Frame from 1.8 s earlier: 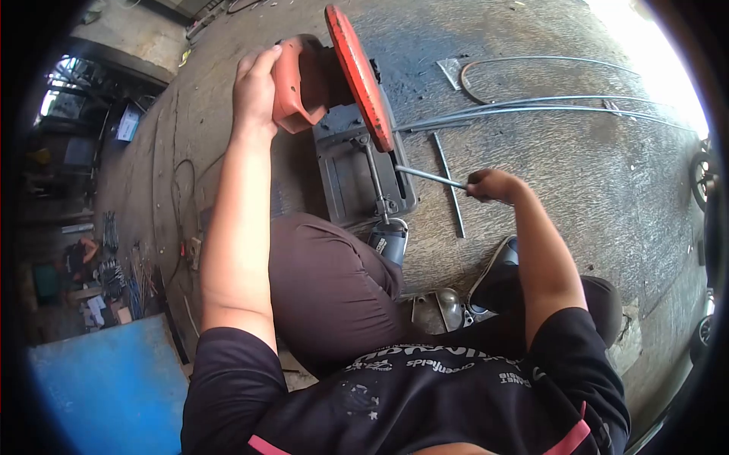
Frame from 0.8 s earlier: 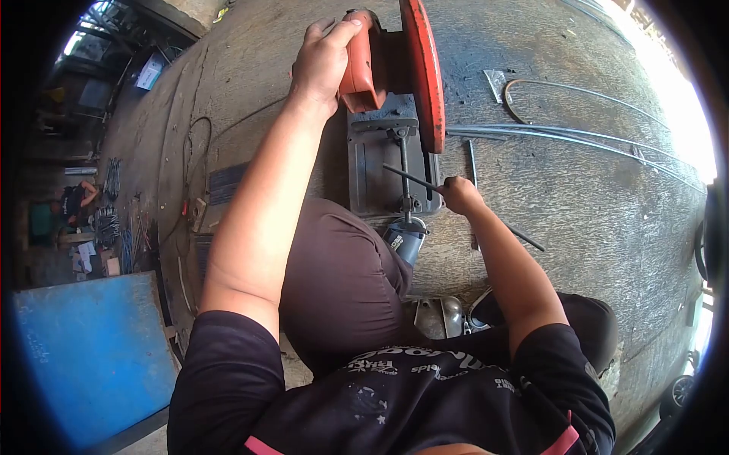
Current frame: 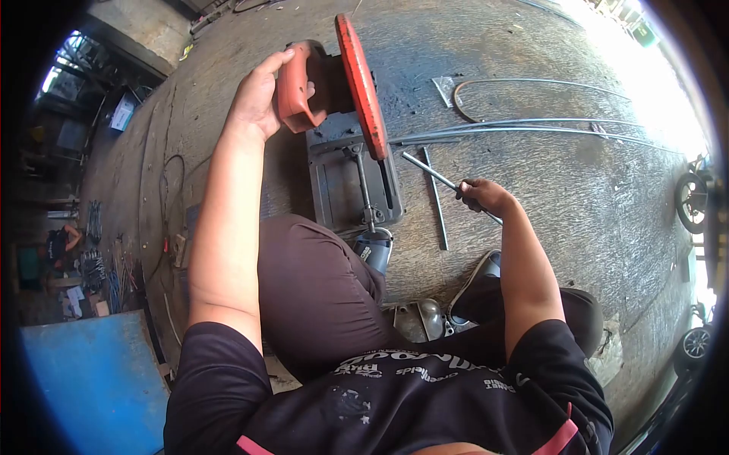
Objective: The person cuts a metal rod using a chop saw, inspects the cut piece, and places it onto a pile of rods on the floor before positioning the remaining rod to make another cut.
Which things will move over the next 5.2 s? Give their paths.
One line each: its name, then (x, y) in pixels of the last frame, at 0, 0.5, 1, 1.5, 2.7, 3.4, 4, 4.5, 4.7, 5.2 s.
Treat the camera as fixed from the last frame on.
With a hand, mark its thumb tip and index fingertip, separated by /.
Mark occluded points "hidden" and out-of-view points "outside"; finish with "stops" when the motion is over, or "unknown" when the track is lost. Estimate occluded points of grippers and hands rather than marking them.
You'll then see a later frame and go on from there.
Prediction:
short gray metal rod: (472, 198) (432, 186) (420, 205) (417, 211) (415, 209) (414, 206) (413, 202) stops
orange chop saw: (342, 91) (352, 93) (353, 90) stops
left hand: (290, 50)/(302, 57) (308, 62)/(299, 59) stops
right hand: (458, 184)/(456, 198) (428, 162)/(422, 171) (412, 180)/(408, 191) (408, 187)/(406, 198) (404, 185)/(404, 199) (403, 184)/(404, 193) (398, 186)/(405, 192) (404, 178)/(396, 191) (402, 180)/(398, 193) (398, 183)/(400, 192)

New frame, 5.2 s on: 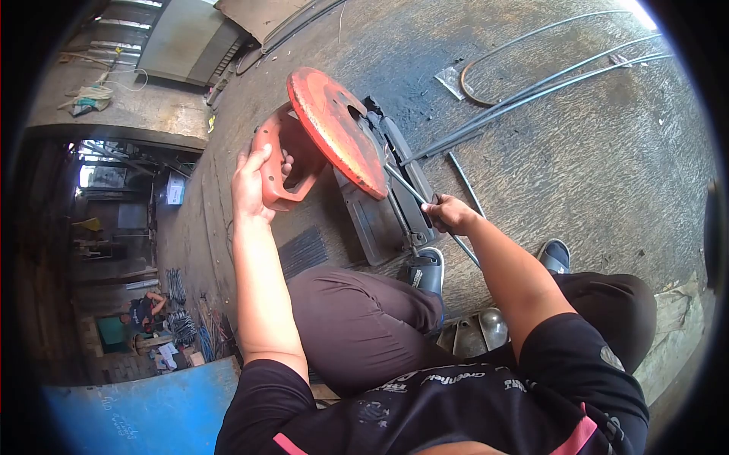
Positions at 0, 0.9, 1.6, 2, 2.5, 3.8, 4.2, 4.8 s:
short gray metal rod: (439, 218) (437, 215) (444, 212) (438, 214) (438, 216) (457, 132) stops
right hand: (422, 205)/(428, 212) (421, 200)/(427, 212) (421, 206)/(430, 201) (422, 202)/(430, 210) (425, 199)/(424, 215) (428, 142)/(431, 139) stops

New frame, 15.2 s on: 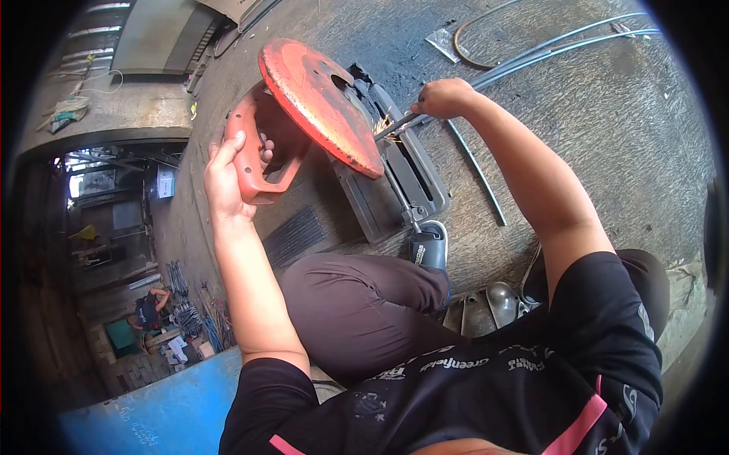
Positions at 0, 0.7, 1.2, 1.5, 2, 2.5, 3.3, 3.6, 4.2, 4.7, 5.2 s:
short gray metal rod: (454, 96) (457, 99) (454, 97) (454, 96) (455, 97) (456, 98) (456, 98) (458, 98) (428, 106) (302, 319) (277, 295)
orange chop saw: (309, 117) (309, 118) (309, 117) (310, 117) (310, 117) (309, 117) (309, 116) (308, 117) (276, 148) (205, 220) (205, 220)
right hand: (413, 109)/(431, 108) (417, 112)/(434, 112) (415, 110)/(432, 108) (415, 110)/(431, 106) (416, 113)/(433, 110) (417, 113)/(433, 110) (416, 113)/(434, 111) (417, 111)/(435, 111) (413, 42)/(411, 93) (265, 233)/(296, 274) (304, 292)/(318, 264)

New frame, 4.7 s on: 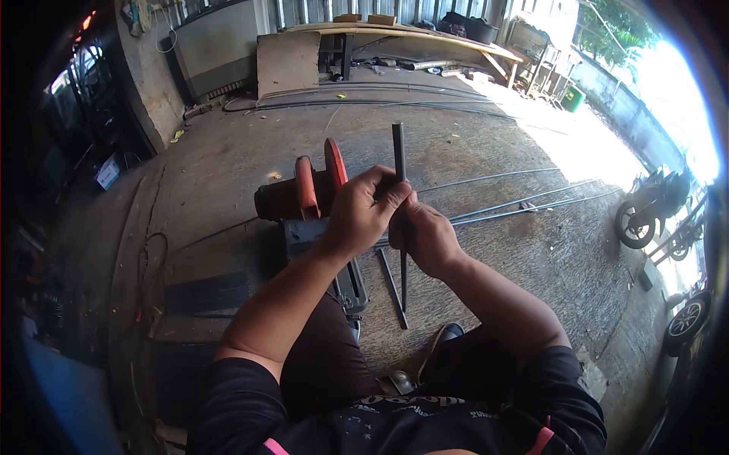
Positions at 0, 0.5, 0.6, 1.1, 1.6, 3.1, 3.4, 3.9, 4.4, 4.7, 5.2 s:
short gray metal rod: (402, 225) (371, 229) (370, 228) (379, 220) (401, 262) (379, 281) (385, 276) (380, 283) (377, 290) (377, 294) (374, 286)
left hand: (403, 186)/(405, 184) (370, 189)/(384, 190) (368, 190)/(381, 189) (367, 174)/(371, 169) (311, 172)/(306, 180) (306, 167)/(308, 175) stops
right hand: (414, 192)/(396, 216) (371, 240)/(360, 245) (373, 235)/(360, 243) (384, 188)/(370, 204) (390, 240)/(386, 246) (360, 269)/(364, 265) (370, 259)/(370, 263) (370, 262)/(367, 272) (365, 265)/(363, 276) (363, 263)/(364, 273) (359, 265)/(362, 272)

